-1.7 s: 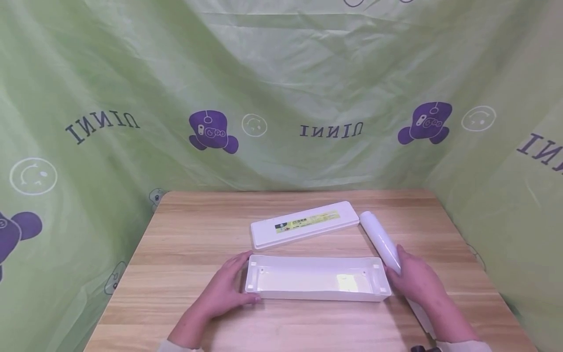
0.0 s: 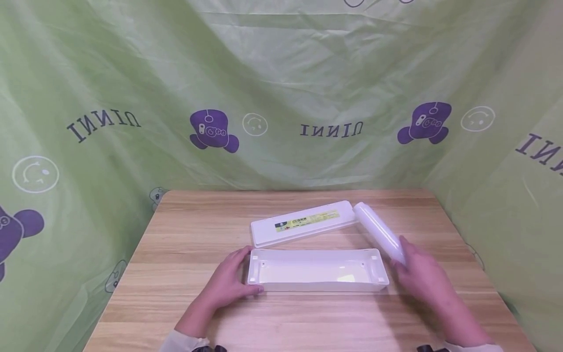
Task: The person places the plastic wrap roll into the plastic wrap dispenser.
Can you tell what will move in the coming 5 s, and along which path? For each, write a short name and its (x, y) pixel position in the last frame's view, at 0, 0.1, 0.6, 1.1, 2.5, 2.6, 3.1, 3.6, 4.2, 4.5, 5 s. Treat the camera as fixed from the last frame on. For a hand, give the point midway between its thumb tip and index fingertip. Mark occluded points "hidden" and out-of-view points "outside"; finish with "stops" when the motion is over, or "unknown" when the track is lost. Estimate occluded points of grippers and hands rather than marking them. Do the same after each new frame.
plastic wrap roll: (399, 254) (398, 253) (392, 250) (381, 248) (358, 249) (356, 249) (348, 248) (341, 248) (335, 250) (332, 250) (326, 251)
right hand: (400, 249) (398, 248) (386, 245) (373, 244) (351, 245) (348, 246) (341, 246) (335, 247) (328, 250) (325, 250) (319, 251)

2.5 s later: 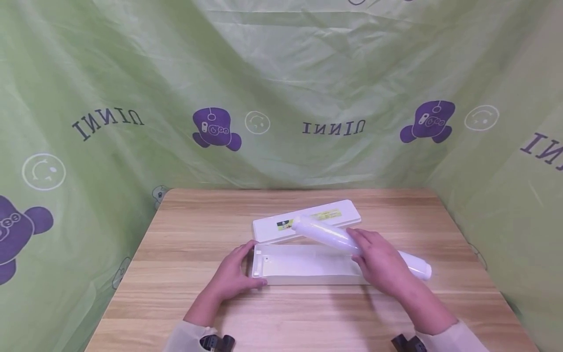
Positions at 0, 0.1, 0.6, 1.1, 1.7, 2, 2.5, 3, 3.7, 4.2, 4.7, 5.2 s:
plastic wrap roll: (360, 247) (358, 247) (350, 246) (343, 247) (337, 248) (334, 248) (328, 250) (323, 251) (321, 254) (320, 255) (320, 258) (320, 260)
right hand: (353, 244) (350, 244) (343, 245) (336, 246) (330, 248) (327, 249) (320, 249) (316, 252) (314, 254) (313, 256) stops

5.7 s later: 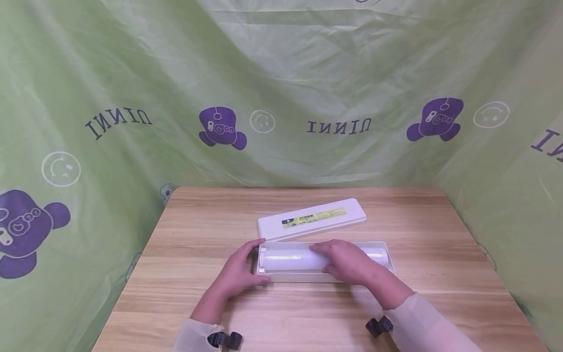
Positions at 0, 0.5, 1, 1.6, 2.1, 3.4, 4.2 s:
right hand: (318, 259) (318, 260) (319, 259) (321, 255) (325, 256) (340, 259) (356, 257)

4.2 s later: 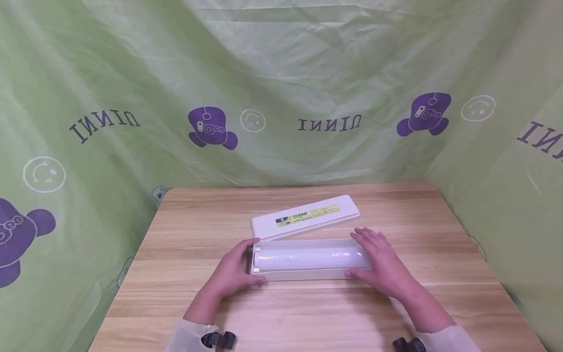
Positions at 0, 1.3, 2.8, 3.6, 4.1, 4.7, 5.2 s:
left hand: (262, 261) (262, 262) (262, 262) (262, 261) (262, 260) (262, 254) (259, 245)
right hand: (350, 254) (364, 256) (374, 255) stops

